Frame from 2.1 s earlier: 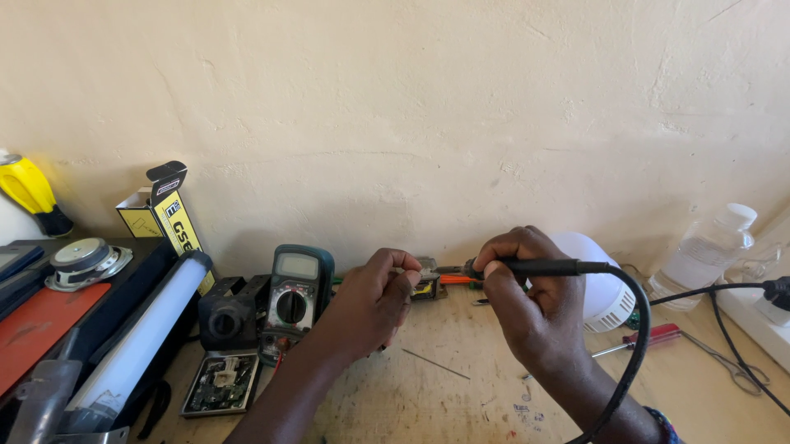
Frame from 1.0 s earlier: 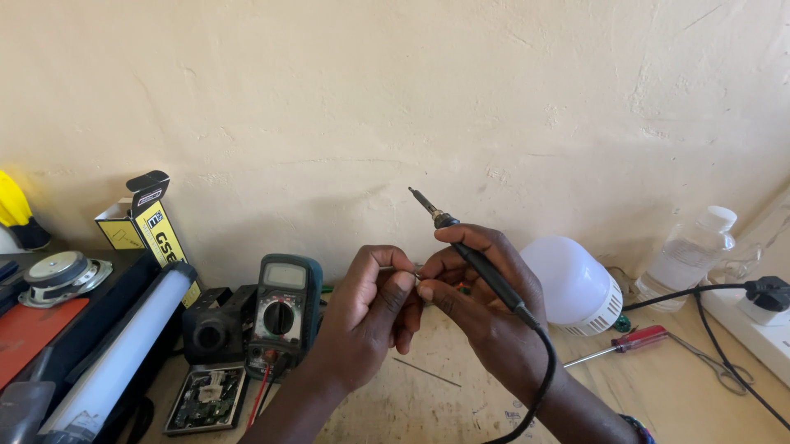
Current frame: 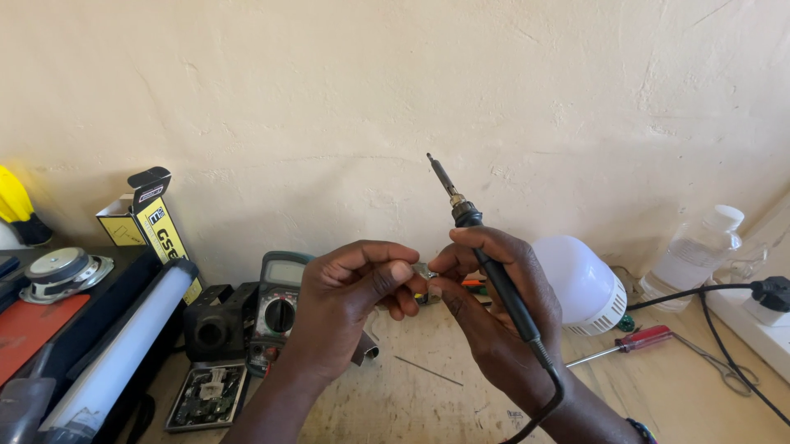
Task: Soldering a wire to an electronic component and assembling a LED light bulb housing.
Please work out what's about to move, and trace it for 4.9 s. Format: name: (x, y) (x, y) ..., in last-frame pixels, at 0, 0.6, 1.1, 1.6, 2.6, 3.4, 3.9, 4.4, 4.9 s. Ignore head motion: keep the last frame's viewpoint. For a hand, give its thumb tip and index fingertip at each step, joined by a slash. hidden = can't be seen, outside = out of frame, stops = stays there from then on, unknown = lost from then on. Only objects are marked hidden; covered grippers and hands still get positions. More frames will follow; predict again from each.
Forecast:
black soldering iron: (486, 259) (483, 261) (483, 258) (483, 269) (506, 291) (498, 292) (495, 297) stops
tiny component with wire lead: (427, 276) (425, 280) (426, 277) (405, 259) (392, 241) (393, 248) stops
left hand: (404, 269)/(418, 260) (415, 272)/(428, 281) (414, 277)/(431, 276) (396, 259)/(410, 268) (386, 253)/(389, 247) (384, 257)/(390, 254) stops
right hand: (438, 281)/(460, 233) (432, 284)/(457, 238) (435, 283)/(455, 231) (464, 277)/(462, 241) (487, 286)/(477, 274) (478, 290)/(469, 277) (477, 299)/(465, 280) stops

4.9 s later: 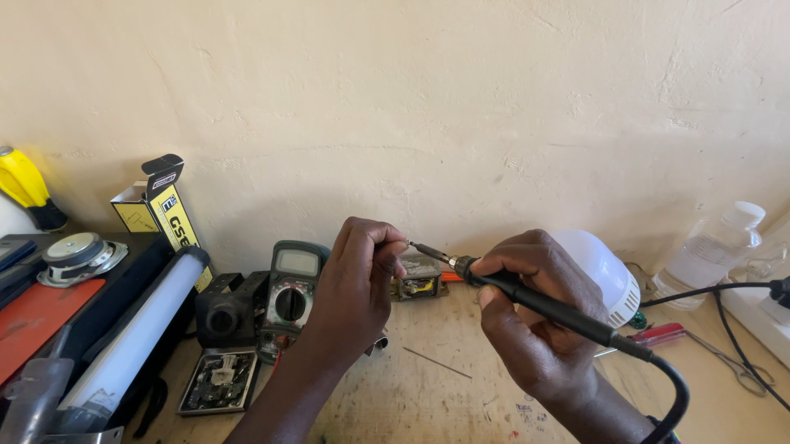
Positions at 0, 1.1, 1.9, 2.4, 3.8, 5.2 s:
black soldering iron: (512, 289) (540, 255) (538, 257) (537, 258) (528, 265) (532, 262)
left hand: (392, 249)/(401, 249) (431, 330)/(430, 340) (436, 327)/(438, 337) (413, 319)/(438, 338) (422, 328)/(439, 335) (407, 291)/(431, 297)
right hand: (491, 291)/(478, 272) (520, 243)/(511, 234) (520, 245)/(511, 234) (518, 247)/(509, 235) (507, 251)/(493, 245) (509, 246)/(498, 241)

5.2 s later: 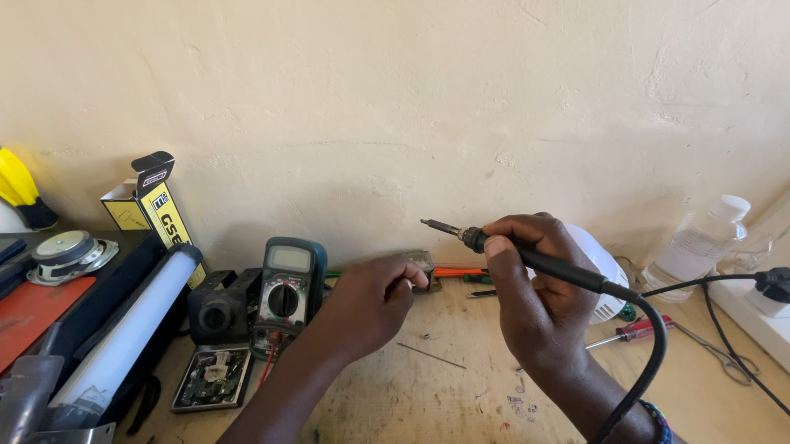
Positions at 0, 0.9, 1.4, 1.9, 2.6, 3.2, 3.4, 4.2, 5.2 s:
black soldering iron: (518, 253) (410, 275) (199, 322) (179, 339) (189, 328) (205, 329) stops
white LED bulb: (597, 266) (597, 266) (597, 266) (597, 266) (597, 266) (597, 266) (597, 266) (597, 266) (424, 226)
left hand: (399, 285)/(423, 292) (421, 293)/(426, 275) (398, 298)/(387, 306) (405, 288)/(405, 283) (408, 290)/(417, 284) (416, 283)/(416, 274) (418, 289)/(418, 271) (388, 287)/(401, 278) (445, 268)/(389, 193)
right hand: (499, 239)/(487, 234) (388, 274)/(379, 262) (162, 345)/(182, 320) (181, 354)/(159, 343) (191, 345)/(170, 332) (253, 314)/(207, 315) (305, 400)/(310, 364) (331, 377)/(311, 377) (472, 198)/(456, 172)

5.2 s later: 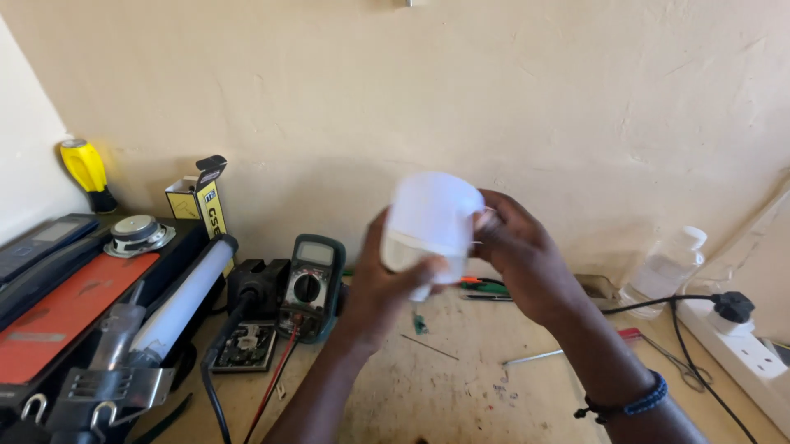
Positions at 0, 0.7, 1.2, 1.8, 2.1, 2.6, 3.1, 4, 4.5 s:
white LED bulb: (430, 231) (411, 265) (445, 306) (422, 305) (417, 308) (417, 303) (413, 305) (421, 299) (420, 298)
small round green circuit board: hidden (353, 336) (450, 250) (442, 228) (438, 228) (442, 234) (436, 240) (433, 235) (432, 233)
left hand: (445, 258)/(402, 203) (382, 227)/(409, 249) (430, 261)/(439, 249) (452, 231)/(455, 222) (440, 224)/(445, 203) (442, 235)/(453, 218) (441, 246)/(443, 229) (440, 238)/(443, 219) (435, 238)/(441, 217)
right hand: (468, 210)/(457, 190) (477, 259)/(470, 255) (477, 249)/(473, 249) (480, 211)/(476, 213) (456, 221)/(463, 222) (460, 224)/(458, 221) (461, 225)/(461, 220) (460, 228)/(464, 224) (451, 235)/(457, 223)

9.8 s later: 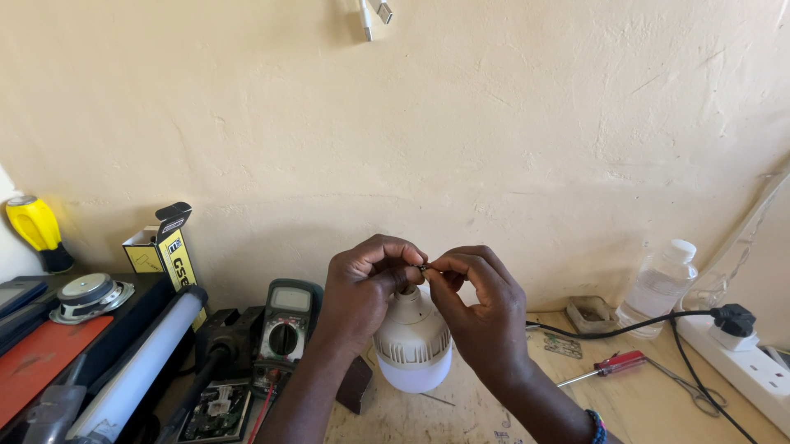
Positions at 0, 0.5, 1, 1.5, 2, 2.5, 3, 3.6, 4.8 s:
white LED bulb: (413, 343) (414, 343) (413, 343) (415, 344) (413, 345) (412, 345) (415, 345) (414, 343) (464, 330)
right hand: (431, 271)/(431, 268) (433, 272)/(432, 269) (435, 274)/(435, 270) (439, 272)/(438, 274) (437, 270)/(437, 275) (435, 269)/(433, 269) (442, 268)/(438, 269) (441, 265)/(438, 263) (483, 241)/(481, 241)

